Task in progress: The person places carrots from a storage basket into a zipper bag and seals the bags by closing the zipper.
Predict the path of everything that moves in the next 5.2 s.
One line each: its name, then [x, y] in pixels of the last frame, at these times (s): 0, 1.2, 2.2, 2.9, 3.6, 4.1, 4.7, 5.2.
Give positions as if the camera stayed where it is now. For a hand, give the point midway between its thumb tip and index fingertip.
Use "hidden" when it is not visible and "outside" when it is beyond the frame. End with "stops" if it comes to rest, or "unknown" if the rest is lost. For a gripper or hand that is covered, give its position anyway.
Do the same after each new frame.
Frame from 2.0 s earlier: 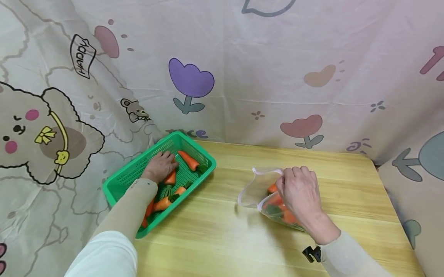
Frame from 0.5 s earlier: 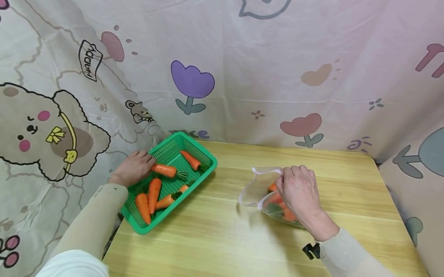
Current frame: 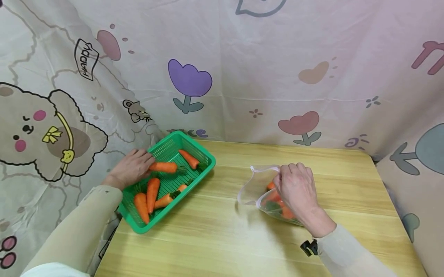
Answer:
clear zipper bag: [268, 195] [270, 194] [272, 198] [273, 204] [274, 203] [276, 196] [273, 197] [273, 195]
carrot with thin green stalks: [164, 167] [210, 168] [256, 181] hidden hidden [269, 192] stops
left hand: [145, 169] [190, 170] [241, 182] [266, 185] [270, 187] [261, 180] [204, 155] [181, 150]
right hand: [281, 178] [283, 174] [275, 174] [270, 175] [271, 174] [282, 173] [286, 179] [285, 179]

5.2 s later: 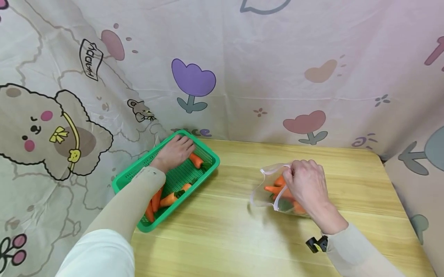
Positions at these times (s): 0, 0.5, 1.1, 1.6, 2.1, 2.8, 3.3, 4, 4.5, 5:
carrot with broad green leaves: [195, 160] [196, 160] [195, 164] [193, 165] [188, 165] [183, 168] [185, 167] [181, 159] [184, 154] [212, 164]
left hand: [185, 149] [186, 155] [187, 162] [187, 168] [171, 164] [164, 167] [168, 167] [160, 161] [163, 161] [191, 170]

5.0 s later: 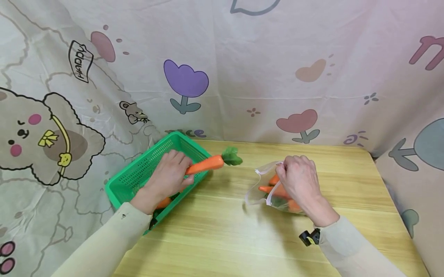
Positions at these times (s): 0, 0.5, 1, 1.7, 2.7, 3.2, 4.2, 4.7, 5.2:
carrot with broad green leaves: [205, 165] [235, 181] [254, 182] hidden hidden hidden hidden hidden hidden
left hand: [185, 171] [213, 185] [233, 187] [270, 182] [269, 185] [240, 170] [149, 173] [147, 179] [147, 184]

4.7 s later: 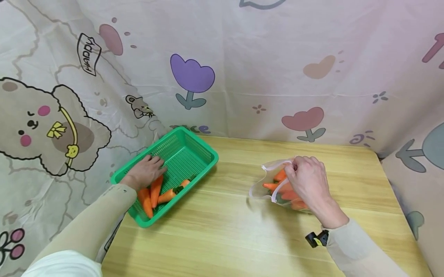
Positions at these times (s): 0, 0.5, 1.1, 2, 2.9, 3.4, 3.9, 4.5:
thick carrot with green stalks: [156, 189] [155, 191] [172, 176] [186, 169] [179, 158] [179, 153] [191, 150] [215, 155]
left hand: [152, 174] [152, 179] [156, 174] [167, 175] [159, 167] [157, 163] [168, 160] [192, 164]

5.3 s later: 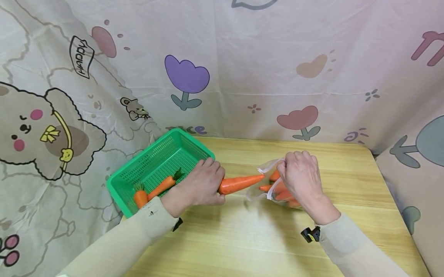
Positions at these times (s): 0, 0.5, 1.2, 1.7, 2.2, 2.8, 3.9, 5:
thick carrot with green stalks: [240, 183] [256, 184] [266, 180] [272, 178] stops
slender carrot with dark leaves: [162, 187] [162, 187] [162, 187] [162, 187] [162, 187] [162, 187] [164, 187] [182, 170]
left hand: [216, 190] [236, 190] [270, 181] [263, 181] [240, 168] [212, 162] [164, 177] [171, 166]

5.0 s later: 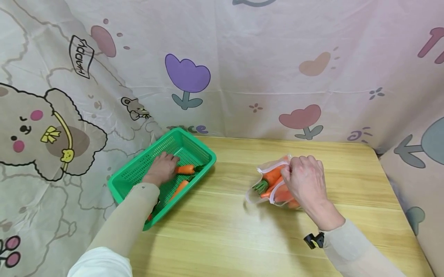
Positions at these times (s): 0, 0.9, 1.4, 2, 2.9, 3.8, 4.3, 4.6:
slender carrot with dark leaves: [183, 170] [182, 170] [182, 166] [175, 160] [204, 162] [249, 179] [263, 182] [270, 181]
left hand: [172, 166] [164, 174] [161, 173] [154, 168] [180, 169] [224, 187] [245, 188] [263, 186]

